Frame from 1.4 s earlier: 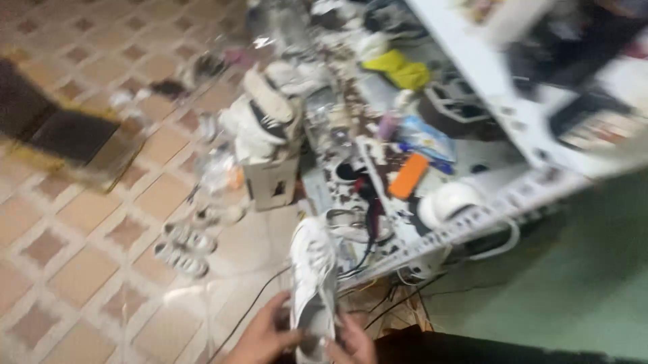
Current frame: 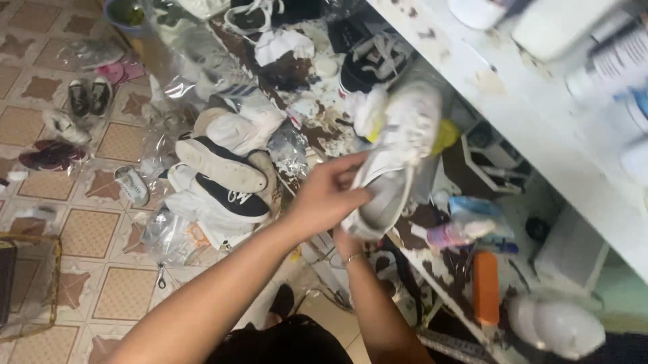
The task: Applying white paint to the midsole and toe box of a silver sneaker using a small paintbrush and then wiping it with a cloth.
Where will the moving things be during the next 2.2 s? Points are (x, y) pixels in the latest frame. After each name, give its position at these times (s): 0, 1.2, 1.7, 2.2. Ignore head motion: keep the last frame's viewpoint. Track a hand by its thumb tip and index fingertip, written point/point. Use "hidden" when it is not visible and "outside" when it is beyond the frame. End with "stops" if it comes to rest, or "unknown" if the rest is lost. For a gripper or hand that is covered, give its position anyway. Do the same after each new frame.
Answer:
white sneaker with silver stripes: hidden (328, 214) (322, 234) (315, 257)
white sneaker with grey lining: (395, 162) (419, 99) stops
clear plastic bag: hidden (329, 180) (383, 41) outside
left hand: (367, 195)/(372, 157) (309, 171)/(316, 179) outside (380, 50)/(386, 36)

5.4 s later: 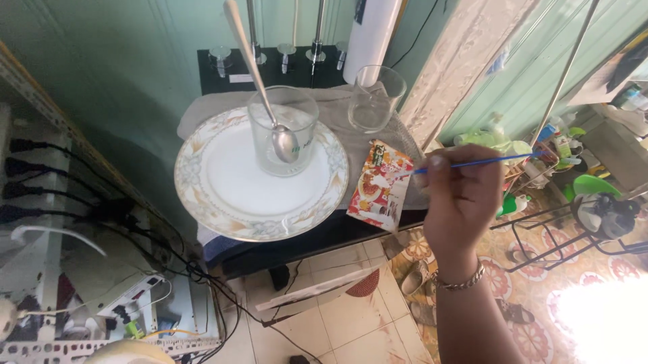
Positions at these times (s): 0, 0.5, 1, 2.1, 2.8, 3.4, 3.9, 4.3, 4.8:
small blue paintbrush: (468, 164) (374, 327) outside outside outside outside outside outside outside
right hand: (436, 160)/(451, 157) (380, 317)/(389, 316) outside outside outside outside outside outside outside

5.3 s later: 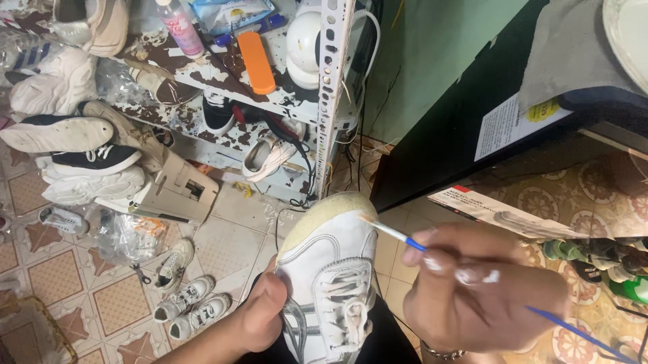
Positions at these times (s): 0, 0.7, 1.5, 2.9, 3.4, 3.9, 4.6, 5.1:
white sneaker with silver stripes: (328, 286) (322, 280) (328, 277) hidden hidden hidden (355, 277) (355, 282)
small blue paintbrush: (491, 288) (471, 284) (445, 263) outside outside outside (517, 275) (503, 276)
left hand: (271, 278)/(324, 245) (268, 262)/(331, 249) (282, 242)/(340, 245) unknown
right hand: (444, 233)/(488, 253) (412, 243)/(455, 254) (397, 230)/(429, 238) outside outside outside (485, 241)/(516, 255) (459, 240)/(496, 257)

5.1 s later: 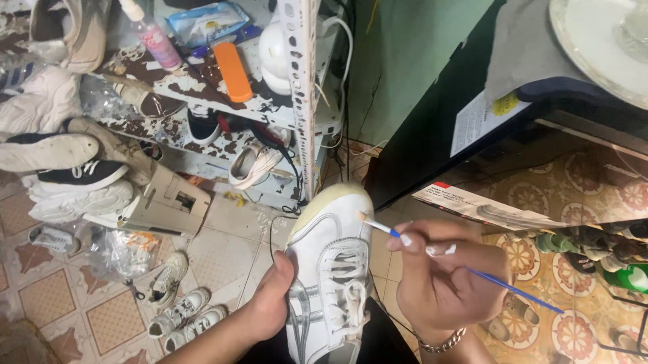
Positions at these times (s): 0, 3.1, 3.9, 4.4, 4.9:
white sneaker with silver stripes: (329, 278) (309, 262) (313, 279) (325, 282) (322, 284)
small blue paintbrush: (458, 263) hidden (423, 292) (450, 272) (437, 273)
left hand: (278, 249)/(339, 248) (268, 209)/(333, 220) (257, 226)/(329, 223) (267, 249)/(325, 241) (271, 252)/(329, 243)
right hand: (418, 231)/(451, 244) (516, 241)/(541, 237) (390, 264)/(433, 277) (414, 238)/(453, 253) (410, 236)/(445, 249)

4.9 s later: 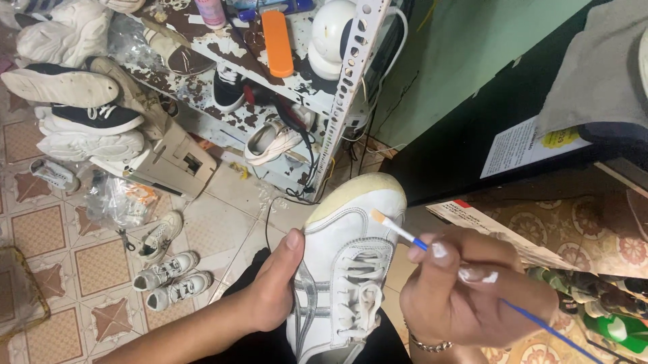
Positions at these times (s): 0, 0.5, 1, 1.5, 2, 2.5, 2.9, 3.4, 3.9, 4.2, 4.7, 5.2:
small blue paintbrush: (481, 286) (477, 293) (482, 288) (501, 285) (507, 290) (501, 289) (463, 301) (480, 299) (514, 283) (490, 289) (524, 269) (507, 265)
left hand: (298, 230)/(354, 233) (299, 232)/(353, 237) (303, 236)/(355, 241) (307, 241)/(359, 250) (315, 248)/(366, 243) (317, 248)/(367, 238) (317, 250)/(367, 246) (310, 243)/(360, 248) (298, 235)/(352, 239) (294, 229)/(353, 241) (286, 219)/(345, 230) (293, 216)/(354, 232)
right hand: (458, 243)/(493, 264) (444, 242)/(479, 272) (462, 244)/(501, 267) (456, 239)/(496, 265) (459, 241)/(499, 260) (453, 243)/(485, 263) (451, 252)/(463, 269) (454, 247)/(482, 259) (467, 233)/(503, 255) (459, 231)/(492, 241) (480, 227)/(513, 243) (456, 224)/(487, 240)

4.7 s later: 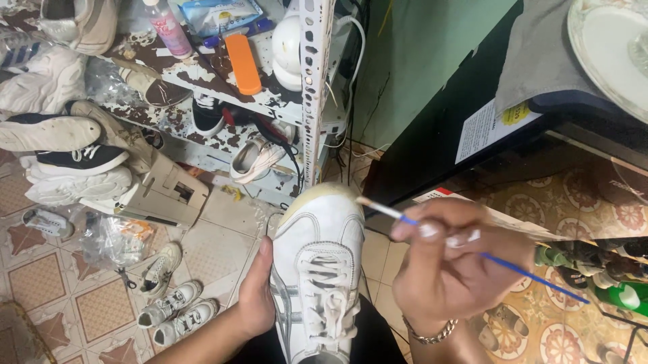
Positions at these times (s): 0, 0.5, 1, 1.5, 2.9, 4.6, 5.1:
white sneaker with silver stripes: (317, 278) (318, 276) (320, 276) (322, 275) (339, 273) hidden hidden
small blue paintbrush: (471, 250) (457, 248) (448, 243) (434, 251) (467, 249) outside outside
left hand: (263, 235)/(324, 237) (268, 231)/(332, 237) (269, 233)/(323, 232) (276, 231)/(330, 232) (304, 221)/(354, 234) unknown
right hand: (429, 217)/(458, 227) (408, 217)/(437, 228) (396, 223)/(425, 230) (382, 229)/(409, 237) (424, 218)/(450, 229) outside outside

